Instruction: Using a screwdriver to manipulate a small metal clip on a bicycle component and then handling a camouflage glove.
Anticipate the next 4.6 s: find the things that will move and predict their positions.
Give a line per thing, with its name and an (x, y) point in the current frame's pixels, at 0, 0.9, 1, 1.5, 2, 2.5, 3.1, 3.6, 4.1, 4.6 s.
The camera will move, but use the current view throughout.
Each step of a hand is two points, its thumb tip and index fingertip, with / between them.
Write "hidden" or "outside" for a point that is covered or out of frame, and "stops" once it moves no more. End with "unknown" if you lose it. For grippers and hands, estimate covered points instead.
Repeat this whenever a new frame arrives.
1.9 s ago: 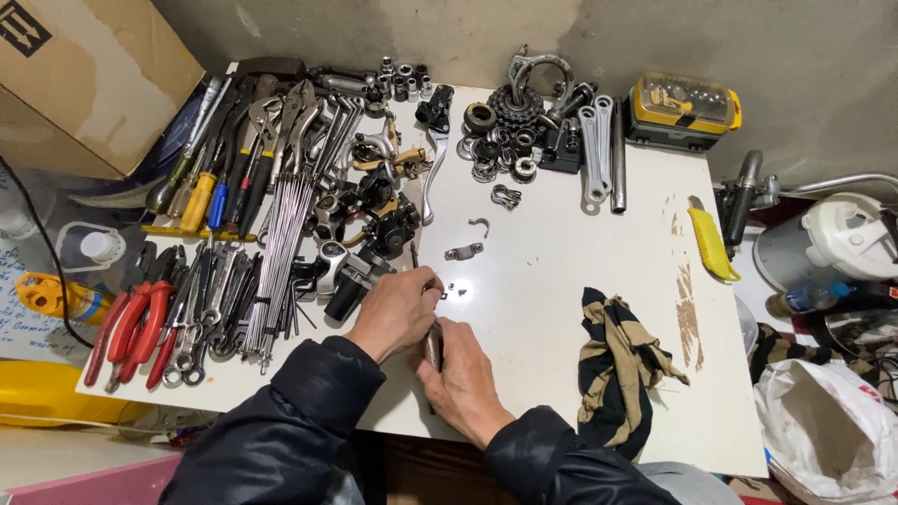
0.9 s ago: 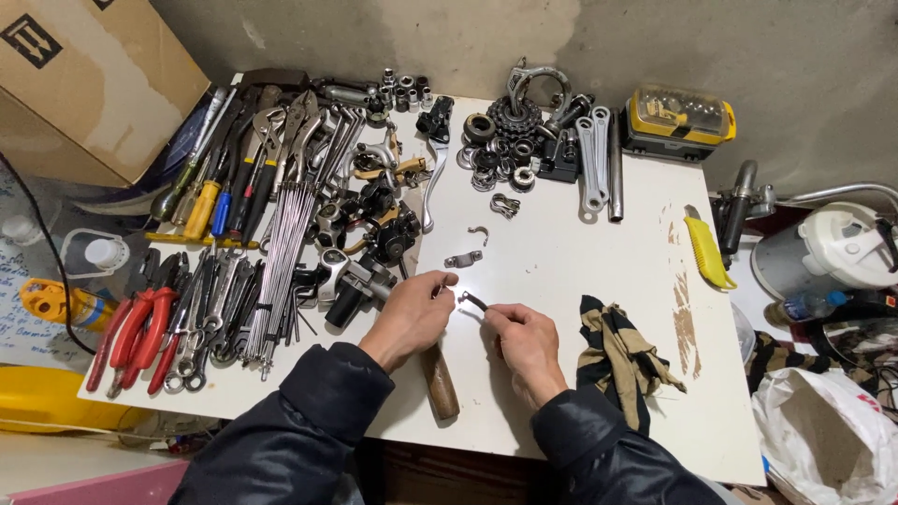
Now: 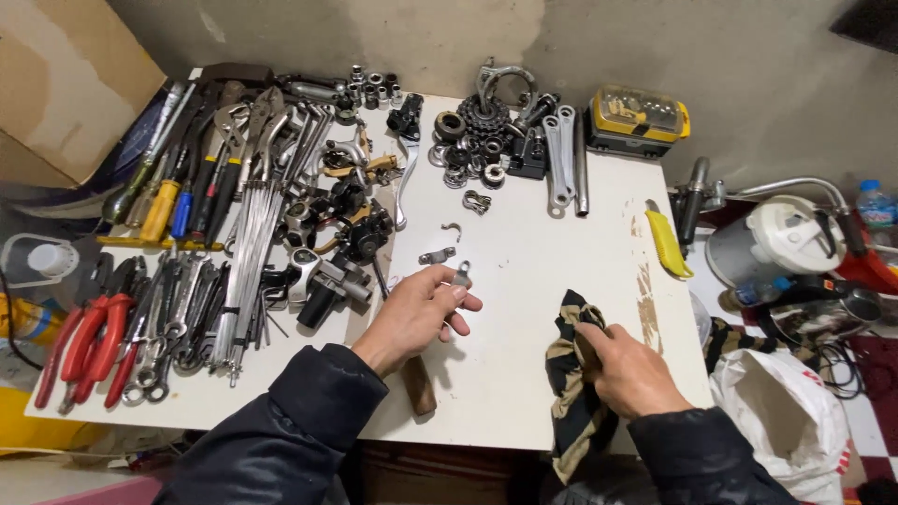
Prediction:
black and tan camouflage cloth: (578, 376) (519, 383) (520, 382) (510, 396) (544, 304) (536, 367) (535, 364) (524, 380) (516, 395) (540, 342)
small metal clip with an eyelet: (462, 276) hidden hidden hidden (497, 309) hidden hidden hidden hidden (514, 304)
left hand: (461, 288)/(467, 295) (494, 336)/(491, 352) (500, 335)/(483, 355) (497, 360)/(493, 370) (497, 311)/(503, 320) (519, 339)/(519, 350) (518, 335)/(528, 345) (509, 346)/(513, 354) (503, 356)/(495, 365) (499, 308)/(507, 304)
right hand: (599, 369)/(578, 325) (519, 345)/(513, 350) (520, 342)/(525, 358) (512, 373)/(523, 389) (568, 311)/(548, 292) (542, 354)/(547, 362) (553, 352)/(546, 356) (534, 368)/(533, 368) (521, 381)/(529, 376) (571, 317)/(550, 299)

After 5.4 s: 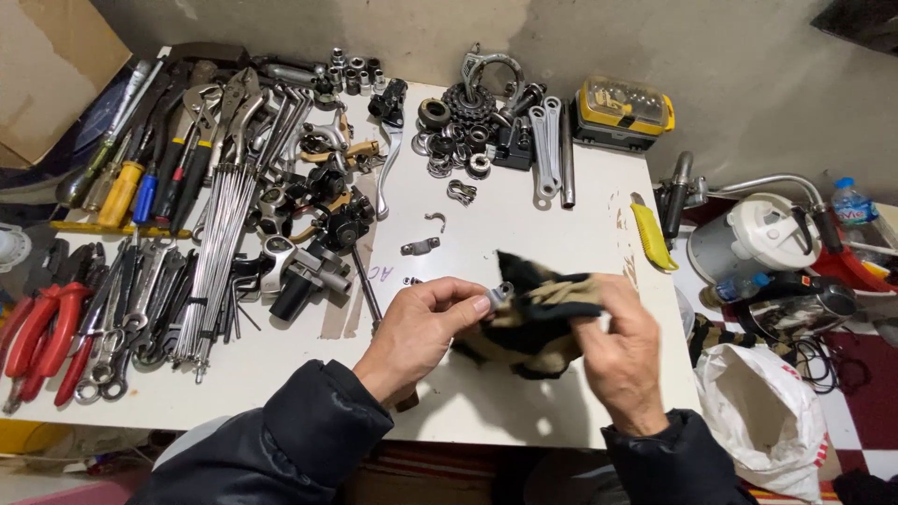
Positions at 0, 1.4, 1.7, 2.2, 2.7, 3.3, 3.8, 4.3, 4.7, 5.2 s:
black and tan camouflage cloth: (533, 317) (504, 380) (502, 378) (511, 380) (520, 340) (488, 370) (497, 377) (500, 383) (501, 380) (504, 368)
small metal clip with an eyelet: (498, 295) hidden hidden hidden (493, 301) (494, 299) (499, 312) (504, 316) hidden hidden
left hand: (487, 306)/(491, 302) (490, 338)/(497, 344) (494, 339)/(500, 348) (499, 348)/(503, 355) (492, 319)/(492, 315) (495, 323)/(498, 308) (504, 350)/(510, 325) (513, 353)/(476, 342) (503, 339)/(504, 342) (489, 327)/(492, 335)
right hand: (571, 303)/(556, 298) (525, 349)/(515, 355) (531, 348)/(528, 361) (531, 342)/(523, 353) (566, 324)/(546, 313) (496, 346)/(484, 340) (514, 345)/(492, 332) (523, 343)/(507, 341) (526, 339)/(513, 342) (541, 339)/(519, 317)

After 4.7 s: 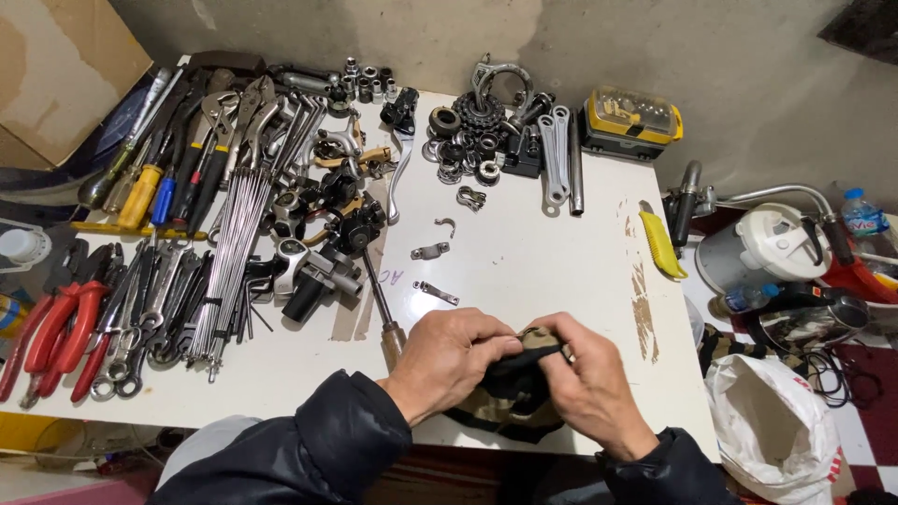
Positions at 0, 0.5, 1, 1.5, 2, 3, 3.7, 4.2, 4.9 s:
black and tan camouflage cloth: (514, 382) (516, 370) (507, 377) (521, 384) (518, 382) (523, 351) (517, 355) stops
left hand: (516, 341)/(517, 344) (502, 329)/(505, 338) (510, 336)/(512, 344) (521, 347)/(522, 358) (524, 349)/(518, 356) (519, 344)/(522, 348) (515, 346)/(523, 344) (515, 352)/(525, 347) (523, 356)/(532, 350)
right hand: (539, 341)/(526, 345) (554, 342)/(531, 320) (533, 343)/(517, 342) (549, 342)/(539, 354) (538, 332)/(532, 356) (536, 331)/(524, 346) (546, 355)/(526, 348) (534, 356)/(520, 353) (554, 357)/(534, 342)

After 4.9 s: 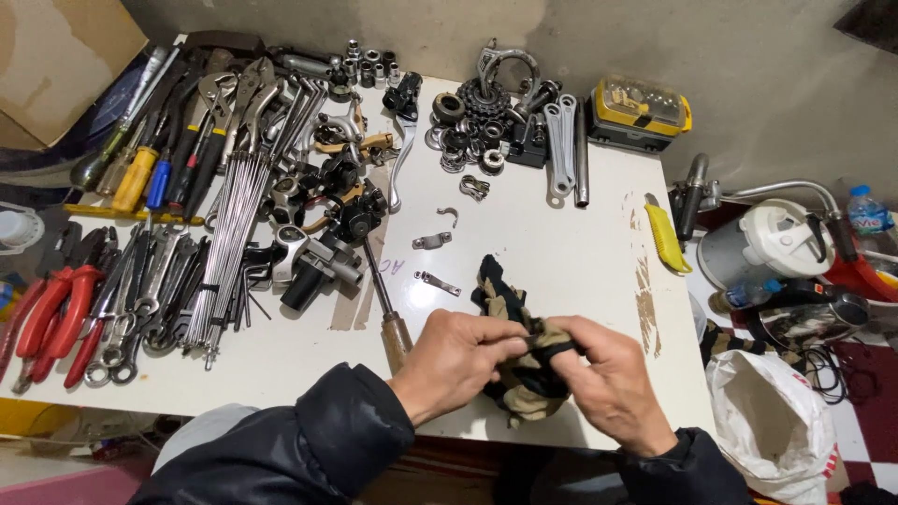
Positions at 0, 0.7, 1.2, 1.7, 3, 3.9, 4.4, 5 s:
black and tan camouflage cloth: (523, 351) (529, 346) (531, 333) (528, 356) (528, 362) (533, 337) (531, 347) (523, 346)
left hand: (526, 347)/(536, 342) (528, 339)/(540, 336) (519, 325)/(526, 329) (520, 345)/(527, 355) (525, 346)/(535, 352) (519, 338)/(524, 337) (520, 330)/(506, 348) (515, 325)/(517, 338)
right hand: (557, 349)/(538, 333) (559, 334)/(539, 318) (555, 329)/(538, 320) (545, 353)/(553, 366) (555, 345)/(536, 336) (556, 326)/(537, 328) (551, 336)/(550, 310) (548, 355)/(543, 363)

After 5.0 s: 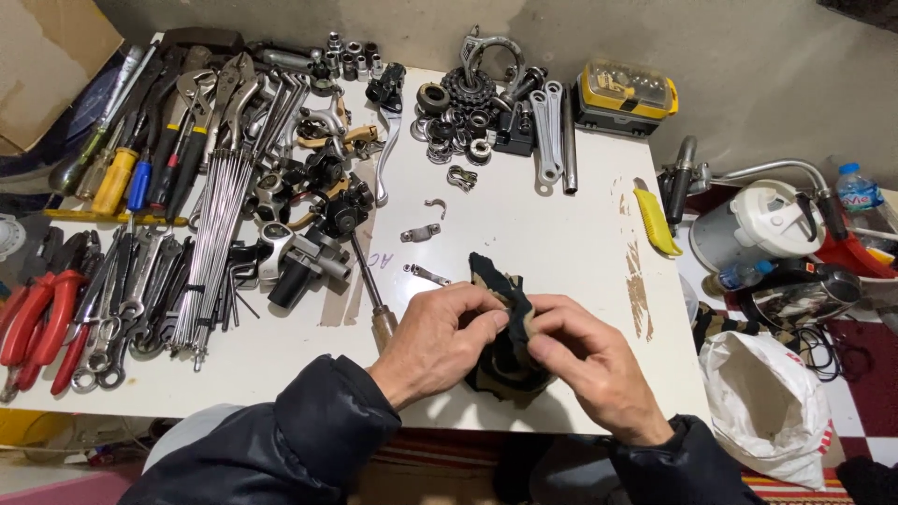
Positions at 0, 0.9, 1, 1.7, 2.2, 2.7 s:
left hand: (501, 313)/(504, 327) (499, 316)/(500, 319) (494, 315)/(495, 316) (498, 339)/(491, 354) (501, 337)/(509, 343) (514, 335)/(526, 340)
right hand: (535, 342)/(531, 350) (525, 341)/(525, 343) (523, 336)/(513, 338) (522, 344)/(533, 364) (529, 342)/(519, 335) (542, 327)/(525, 324)

